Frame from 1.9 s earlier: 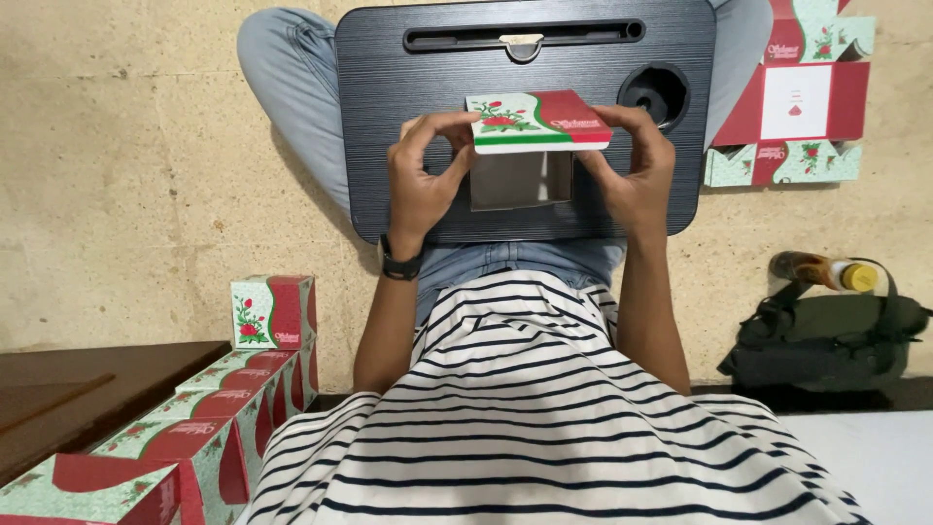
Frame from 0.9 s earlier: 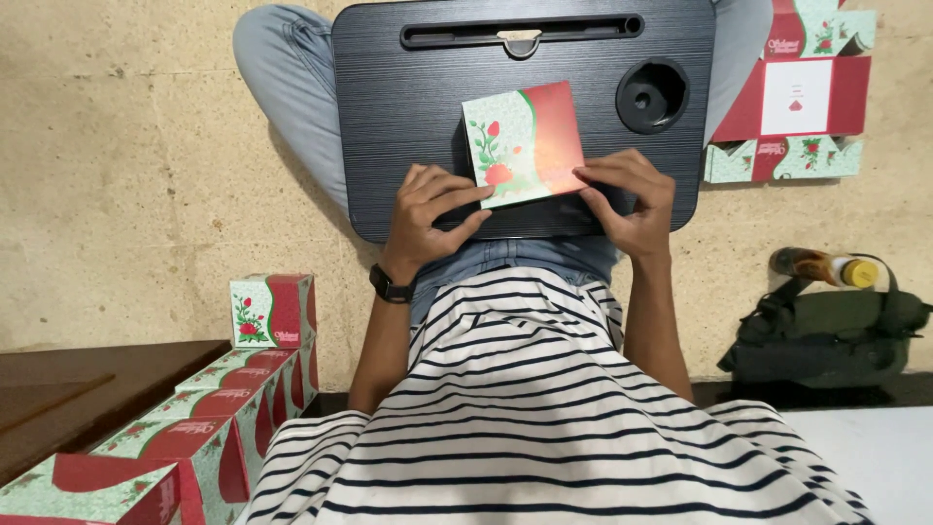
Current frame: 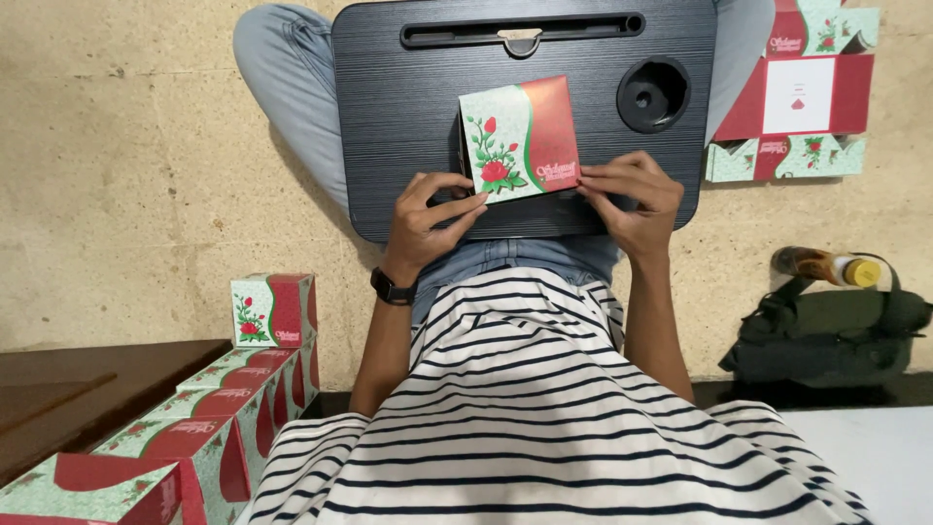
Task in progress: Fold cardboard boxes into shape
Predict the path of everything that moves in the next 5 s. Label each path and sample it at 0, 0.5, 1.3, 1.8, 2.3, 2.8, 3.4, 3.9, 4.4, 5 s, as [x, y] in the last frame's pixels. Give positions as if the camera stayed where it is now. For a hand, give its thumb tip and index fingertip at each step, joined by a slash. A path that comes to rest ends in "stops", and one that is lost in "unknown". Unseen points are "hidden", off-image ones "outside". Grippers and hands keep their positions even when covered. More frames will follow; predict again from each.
red and green floral cardboard box: [520, 140] [519, 139] [526, 204] [527, 212] [529, 212] [531, 212] [526, 215] [523, 215] [476, 160] [516, 174]
left hand: [480, 203]/[484, 200] [480, 197]/[472, 166] [497, 205]/[495, 182] [521, 203]/[517, 194] [490, 197]/[498, 179] [478, 203]/[488, 193] [521, 214]/[519, 205] [516, 211]/[514, 202] [421, 158]/[418, 168] [458, 194]/[455, 184]
right hand: [576, 179]/[579, 179] [589, 181]/[585, 168] [541, 201]/[554, 157] [530, 201]/[536, 188] [572, 190]/[561, 175] [577, 185]/[570, 181] [547, 207]/[552, 200] [576, 204]/[571, 196] [536, 250]/[561, 139] [537, 250]/[605, 133]

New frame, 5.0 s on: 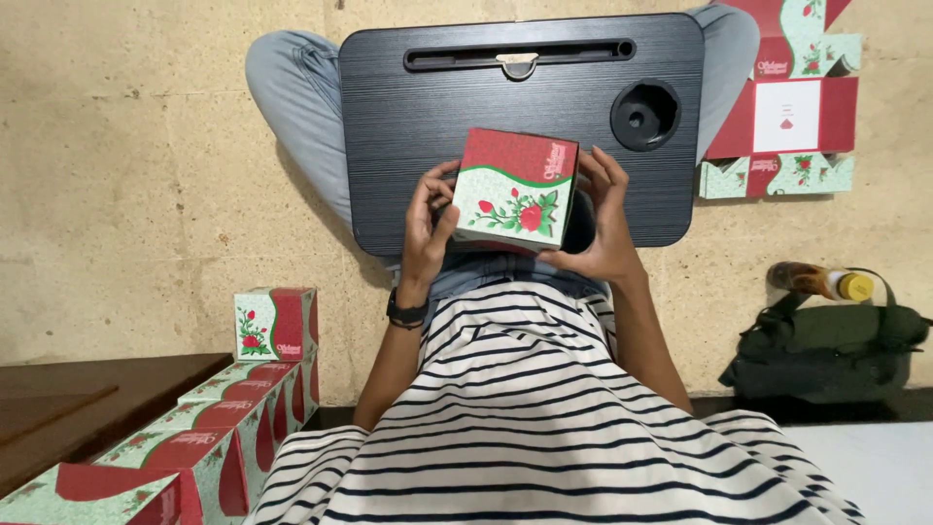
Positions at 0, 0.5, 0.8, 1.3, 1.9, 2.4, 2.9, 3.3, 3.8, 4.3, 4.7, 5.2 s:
red and green floral cardboard box: [515, 190] [521, 206] [524, 204] [534, 195] [530, 173] [510, 153] [419, 180] [179, 265] [215, 334] [239, 320] [237, 337] [240, 339]
left hand: [459, 208]/[456, 199] [481, 236]/[438, 162] [482, 232]/[441, 159] [491, 238]/[449, 158] [459, 190]/[463, 189] [436, 201]/[442, 165] [380, 227]/[380, 186] [310, 219]/[343, 180] [371, 176]/[433, 163] [388, 178]/[440, 165] [399, 180]/[447, 165] [404, 182]/[449, 167]
right hand: [536, 263]/[599, 150] [561, 247]/[573, 158] [564, 231]/[577, 158] [592, 202]/[595, 155] [558, 218]/[595, 148] [506, 236]/[590, 135] [479, 191]/[475, 167] [247, 253]/[241, 223] [210, 320]/[227, 302] [250, 352]/[273, 282] [250, 356]/[273, 292] [258, 323]/[244, 307]

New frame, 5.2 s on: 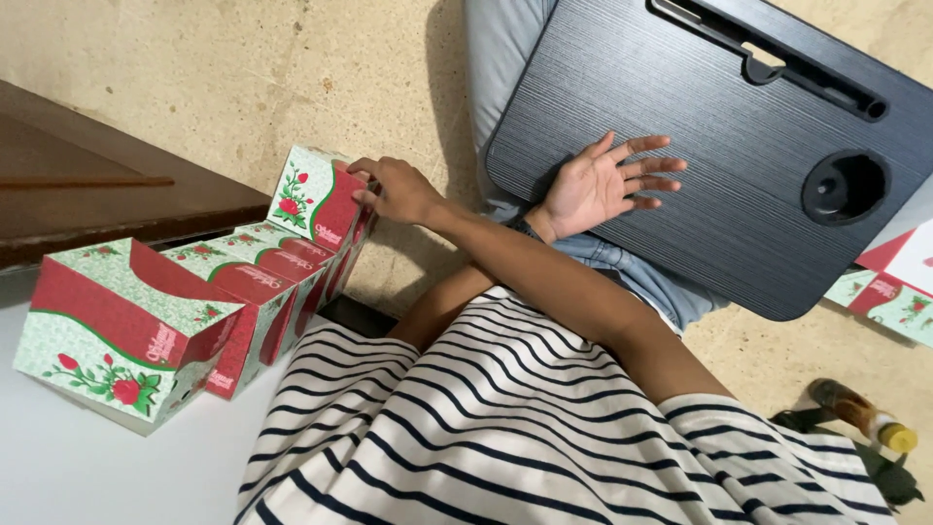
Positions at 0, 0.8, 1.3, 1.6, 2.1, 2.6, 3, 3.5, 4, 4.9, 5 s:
red and green floral cardboard box: [321, 198] [323, 201] [359, 218] [422, 201] stops
flat die-cut cardboard box blank: [913, 260] [913, 260] [913, 260] [913, 260] [913, 260] outside outside outside outside [898, 192] [890, 199]
left hand: [608, 132]/[668, 140] [605, 132]/[664, 141] [618, 137]/[675, 149] [616, 153]/[661, 160] [634, 159]/[672, 165] [664, 150]/[700, 160] [681, 144]/[717, 155] [688, 132]/[724, 144] [701, 134]/[733, 146] [671, 166]/[679, 176] [678, 141]/[692, 158]
right hand: [354, 194]/[347, 171] [367, 183]/[359, 178] [405, 214]/[394, 191] [868, 208]/[866, 192] [852, 274]/[838, 290] [865, 271]/[847, 292] [877, 288]/[862, 299] [894, 296]/[886, 302] outside [665, 242]/[668, 226] [654, 261]/[664, 208]

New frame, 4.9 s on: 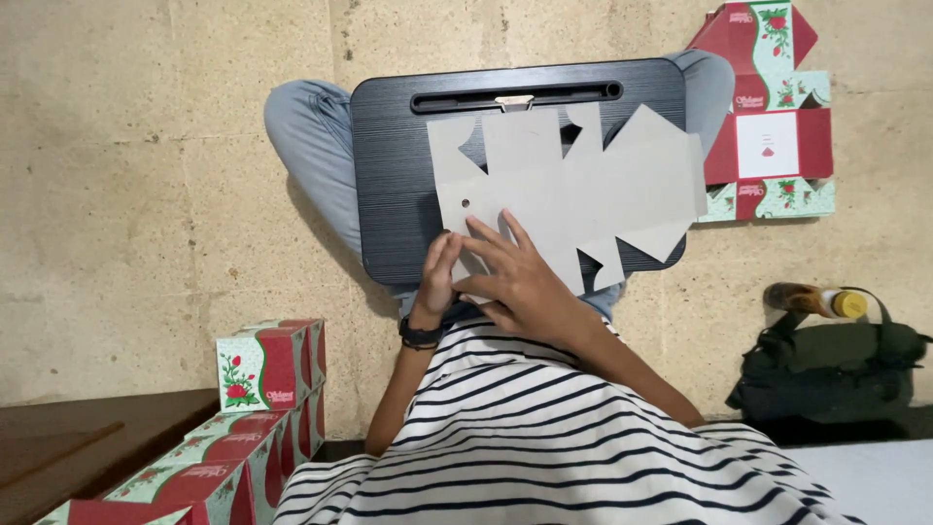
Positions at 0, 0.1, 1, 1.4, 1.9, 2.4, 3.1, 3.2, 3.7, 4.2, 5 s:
flat die-cut cardboard box blank: [561, 197] [559, 204] [440, 201] [426, 207] stops
left hand: [457, 235]/[474, 235] [443, 219]/[465, 222] [315, 210]/[310, 204] [389, 227]/[380, 199] [501, 276]/[509, 256] [502, 235]/[504, 232] [500, 232]/[492, 224] [500, 232]/[494, 221] [508, 242]/[500, 225] [499, 242]/[483, 238] [505, 239]/[512, 221]
right hand: [465, 301]/[456, 289] [479, 314]/[449, 277] [559, 242]/[545, 222] [531, 266]/[522, 248] [528, 273]/[523, 248] [525, 235]/[531, 235] [523, 235]/[528, 225] [524, 235]/[524, 228] [523, 238]/[527, 231] [532, 236]/[536, 234] [555, 224]/[551, 200]

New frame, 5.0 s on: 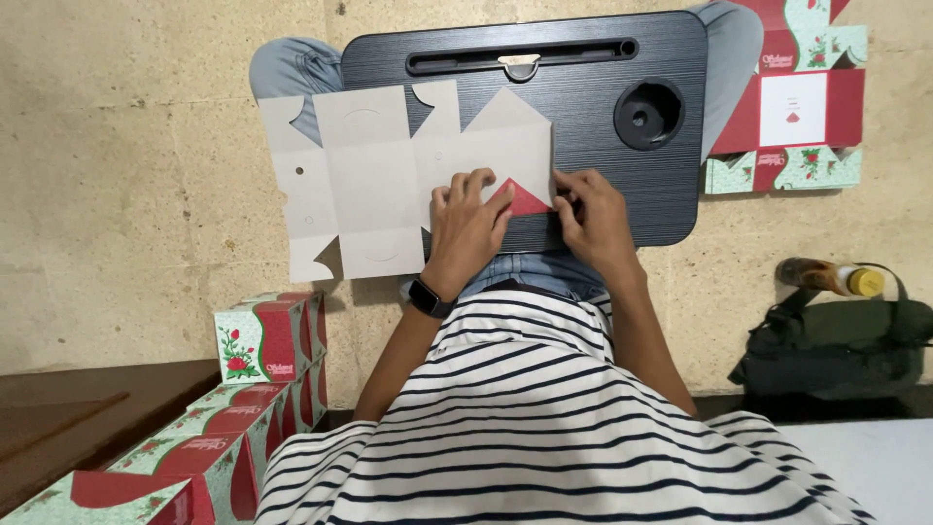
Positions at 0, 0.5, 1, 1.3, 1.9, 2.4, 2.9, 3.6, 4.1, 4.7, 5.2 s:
left hand: [504, 214]/[512, 195] [556, 215]/[514, 190] [548, 206]/[512, 188] [549, 208]/[514, 194] [550, 203]/[535, 151] [550, 205]/[541, 160] [547, 201]/[542, 161] [531, 207]/[508, 179] [517, 199]/[499, 137] [516, 200]/[498, 136] [501, 247]/[487, 171]
right hand: [558, 199]/[554, 172] [563, 193]/[545, 191] [551, 163]/[553, 161] [549, 138]/[555, 136] [549, 134]/[567, 142] [550, 181]/[569, 187] [548, 103]/[537, 84] [536, 183]/[508, 166] [508, 184]/[511, 157] [496, 188]/[533, 129] [537, 192]/[555, 134]

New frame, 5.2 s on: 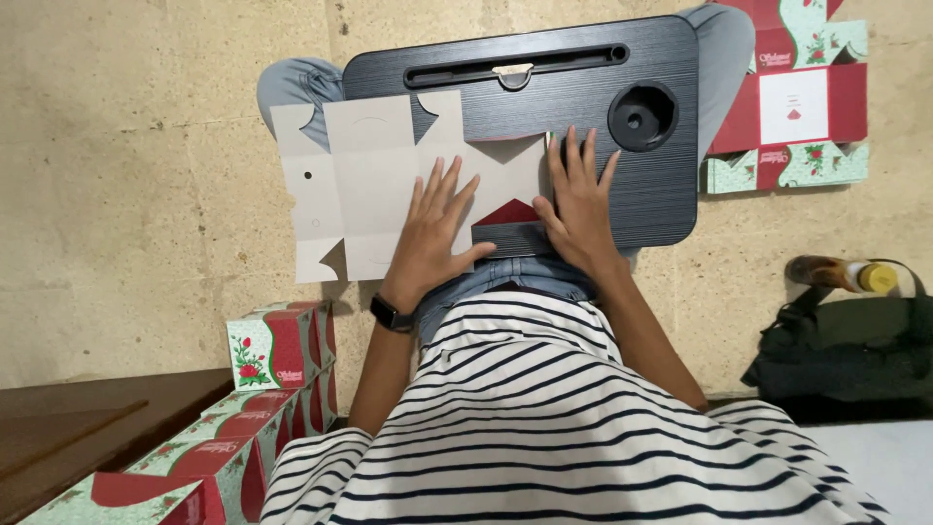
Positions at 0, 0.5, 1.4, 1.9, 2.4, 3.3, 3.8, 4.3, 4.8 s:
flat die-cut cardboard box blank: [417, 185] [421, 180] [482, 167] [482, 166] [482, 166] [527, 156] [522, 159] [525, 160] [561, 150]
left hand: [498, 249]/[481, 175] [447, 276]/[459, 218] [511, 215]/[507, 213] [506, 207]/[502, 198] [507, 209]/[491, 186] [505, 266]/[511, 211] [504, 258]/[511, 213] [496, 271]/[511, 220] [539, 269]/[541, 209]
right hand: [530, 194]/[547, 138] [534, 208]/[538, 205] [548, 208]/[546, 199] [532, 207]/[541, 186] [522, 211]/[540, 184] [576, 194]/[589, 183] [563, 191]/[575, 175] [556, 202]/[561, 197] [603, 187]/[598, 170]

